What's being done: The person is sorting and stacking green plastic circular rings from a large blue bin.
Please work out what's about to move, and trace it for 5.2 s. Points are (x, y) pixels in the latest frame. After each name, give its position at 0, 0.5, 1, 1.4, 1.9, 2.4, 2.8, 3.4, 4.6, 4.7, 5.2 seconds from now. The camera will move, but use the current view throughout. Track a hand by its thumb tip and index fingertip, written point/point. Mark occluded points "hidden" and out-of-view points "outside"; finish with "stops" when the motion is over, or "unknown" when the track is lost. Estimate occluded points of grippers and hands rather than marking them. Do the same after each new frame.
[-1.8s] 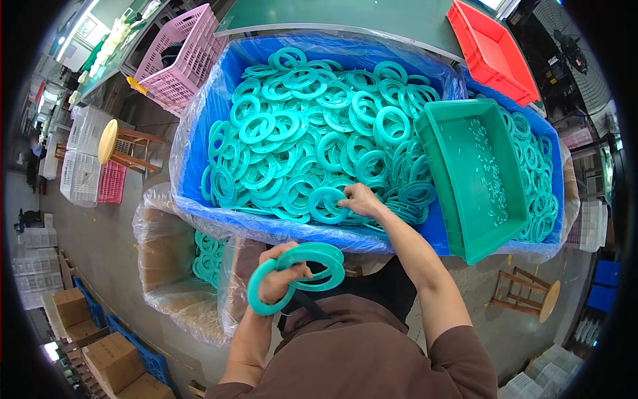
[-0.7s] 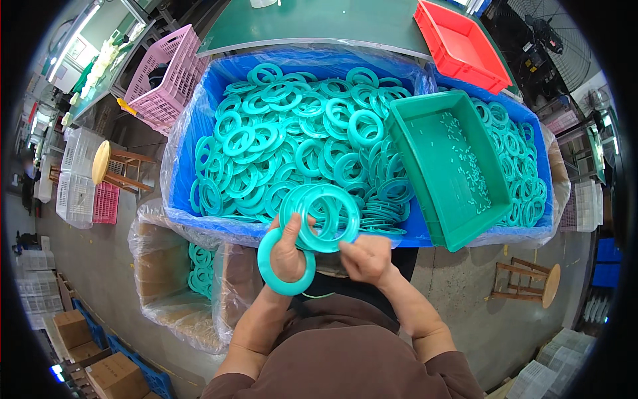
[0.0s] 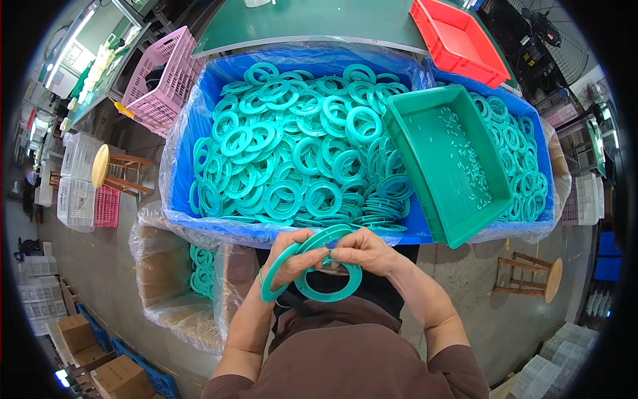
small bunch of green plastic rings: (309, 261) (299, 279) (276, 270) (177, 274) hidden hidden hidden hidden hidden hidden hidden
green plastic ring: (328, 277) (317, 296) (293, 278) (181, 270) hidden hidden hidden hidden hidden hidden hidden
stack of green plastic rings: (380, 210) (380, 210) (380, 210) (380, 210) (383, 211) (373, 210) (386, 199) (346, 183) (298, 191) (296, 189) (299, 185)
left hand: (325, 251)/(323, 253) (320, 266)/(321, 269) (282, 267)/(285, 253) (174, 267)/(170, 270) (191, 295)/(174, 290) (193, 293)/(185, 288) (211, 282)/(203, 279) (232, 256)/(229, 251) (289, 189)/(290, 178) (288, 188)/(287, 174) (294, 184)/(287, 170)
right hand: (331, 253)/(337, 269) (330, 292)/(329, 276) (396, 215)/(393, 211) (466, 180)/(469, 169) (373, 210)/(375, 208) (377, 226)/(372, 219) (382, 211)/(385, 207) (362, 192)/(359, 169) (319, 201)/(314, 183) (317, 197)/(312, 184) (321, 179)/(319, 183)

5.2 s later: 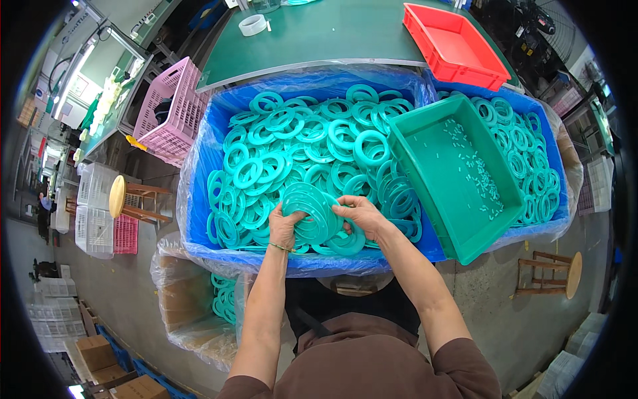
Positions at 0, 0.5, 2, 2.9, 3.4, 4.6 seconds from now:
stack of green plastic rings: (311, 213) (312, 207) (322, 222) (310, 237) (310, 235) (319, 234)
green plastic ring: hidden hidden hidden (321, 230) (324, 232) (461, 171)
left hand: (306, 212)/(299, 198) (305, 203)/(300, 198) (310, 238)/(298, 202) (299, 247)/(277, 220) (303, 247)/(272, 216) (302, 247)/(286, 210)
right hand: (332, 207)/(330, 210) (343, 204)/(341, 194) (325, 253)/(321, 244) (353, 227)/(344, 221) (349, 236)/(353, 226) (397, 215)/(392, 212)

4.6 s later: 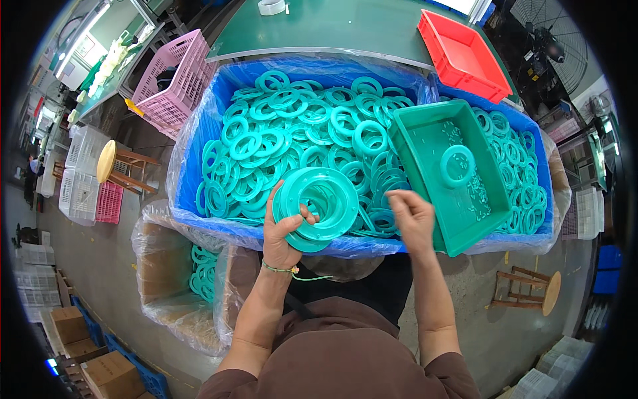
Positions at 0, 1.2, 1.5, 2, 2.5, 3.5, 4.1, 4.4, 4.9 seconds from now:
stack of green plastic rings: (316, 206) (277, 216) (307, 224) (321, 240) (336, 273) (289, 245) (289, 251) (247, 250) (186, 275)
green plastic ring: (458, 166) (463, 162) (464, 170) (389, 190) (209, 235) hidden hidden hidden hidden
green plastic ring: hidden hidden hidden hidden hidden (306, 240) (314, 250) (275, 247) (190, 272)
left hand: (298, 219)/(284, 181) (261, 224)/(244, 195) (294, 230)/(271, 203) (308, 243)/(289, 215) (337, 272)/(318, 241) (278, 251)/(257, 223) (291, 258)/(260, 225) (253, 258)/(218, 233) (184, 282)/(162, 260)
right hand: (392, 200)/(387, 197) (440, 164)/(452, 165) (455, 176)/(465, 175) (488, 158)/(492, 153) (212, 236)/(203, 227) (361, 229)/(352, 218) (338, 247)/(344, 237) (343, 243)/(335, 241) (422, 185)/(423, 175)

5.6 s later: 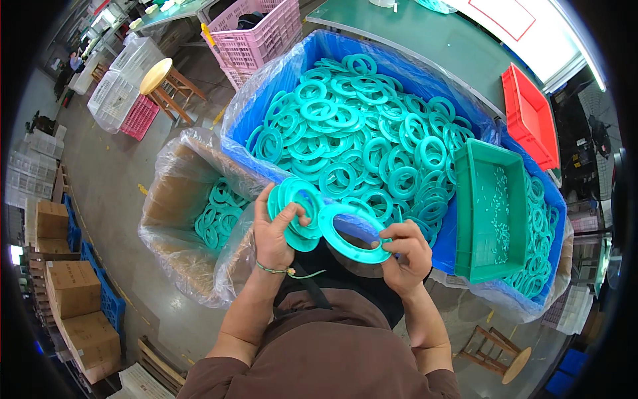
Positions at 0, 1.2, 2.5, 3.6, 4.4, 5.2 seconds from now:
stack of green plastic rings: (297, 212) (340, 225) (304, 219) (240, 221) (290, 218) (298, 217)
green plastic ring: (355, 233) (364, 244) (341, 249) (247, 216) hidden hidden
green plastic ring: hidden hidden hidden hidden (319, 223) (323, 208)
left hand: (292, 205)/(277, 184) (346, 235)/(331, 189) (322, 239)/(292, 192) (226, 227)/(217, 187) (296, 219)/(273, 186) (301, 215)/(272, 190)
right hand: (377, 244)/(388, 246) (381, 220)/(372, 210) (370, 246)/(371, 240) (365, 220)/(364, 200) (346, 208)/(338, 203) (360, 227)/(356, 199)

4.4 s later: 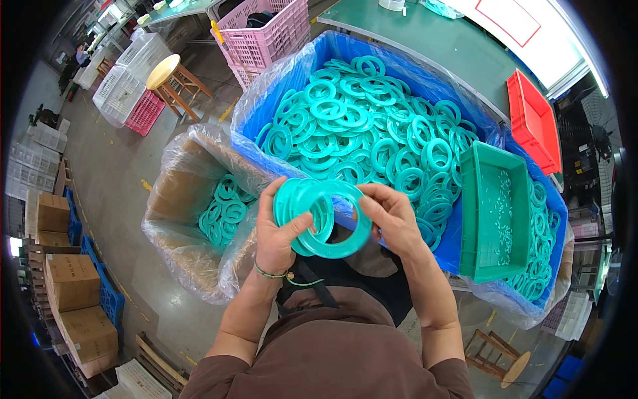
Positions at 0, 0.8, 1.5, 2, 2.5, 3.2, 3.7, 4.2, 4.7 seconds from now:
stack of green plastic rings: (303, 212) (311, 211) (305, 205) (199, 210) (268, 243) (276, 231) (254, 225) (193, 218) (260, 219)
green plastic ring: (332, 218) (337, 204) (341, 206) (230, 197) hidden hidden hidden hidden hidden
green plastic ring: hidden hidden hidden hidden hidden (301, 242) (280, 240) (198, 219) hidden
left hand: (310, 214)/(287, 180) (315, 210)/(286, 184) (322, 214)/(281, 186) (215, 206)/(185, 195) (265, 247)/(259, 203) (282, 236)/(269, 198) (257, 226)/(241, 197) (187, 211)/(173, 196) (263, 217)/(249, 189)
right hand: (359, 204)/(351, 199) (373, 223)/(369, 196) (362, 217)/(371, 215) (339, 205)/(329, 201) (288, 230)/(287, 214) (310, 228)/(312, 231) (301, 217)/(298, 208) (312, 208)/(298, 206) (306, 218)/(295, 236)

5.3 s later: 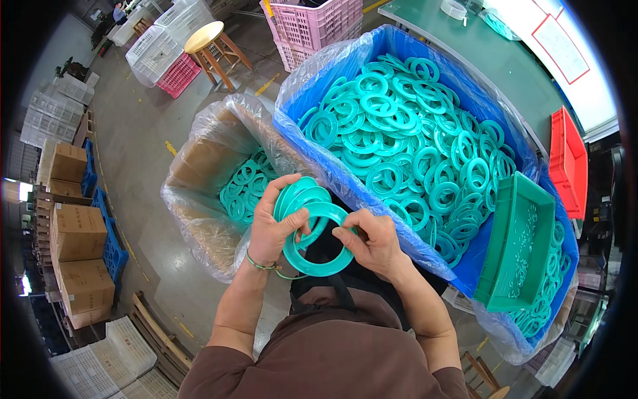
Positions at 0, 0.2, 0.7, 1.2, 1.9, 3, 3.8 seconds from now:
stack of green plastic rings: (302, 208) (281, 202) (235, 198) (315, 209) (309, 205) (211, 188) (322, 213)
green plastic ring: (320, 238) (309, 239) (240, 201) hidden hidden hidden hidden
green plastic ring: hidden hidden hidden (328, 218) (338, 216) (262, 180) hidden
left hand: (310, 216)/(301, 181) (294, 210)/(280, 179) (220, 185)/(222, 167) (303, 196)/(303, 172) (315, 201)/(304, 175) (220, 181)/(209, 168) (298, 197)/(299, 176)
right hand: (339, 232)/(347, 218) (337, 224)/(339, 218) (360, 212)/(349, 208) (360, 211)/(356, 213) (373, 210)/(356, 214) (385, 218)/(373, 212) (362, 218)/(356, 213)

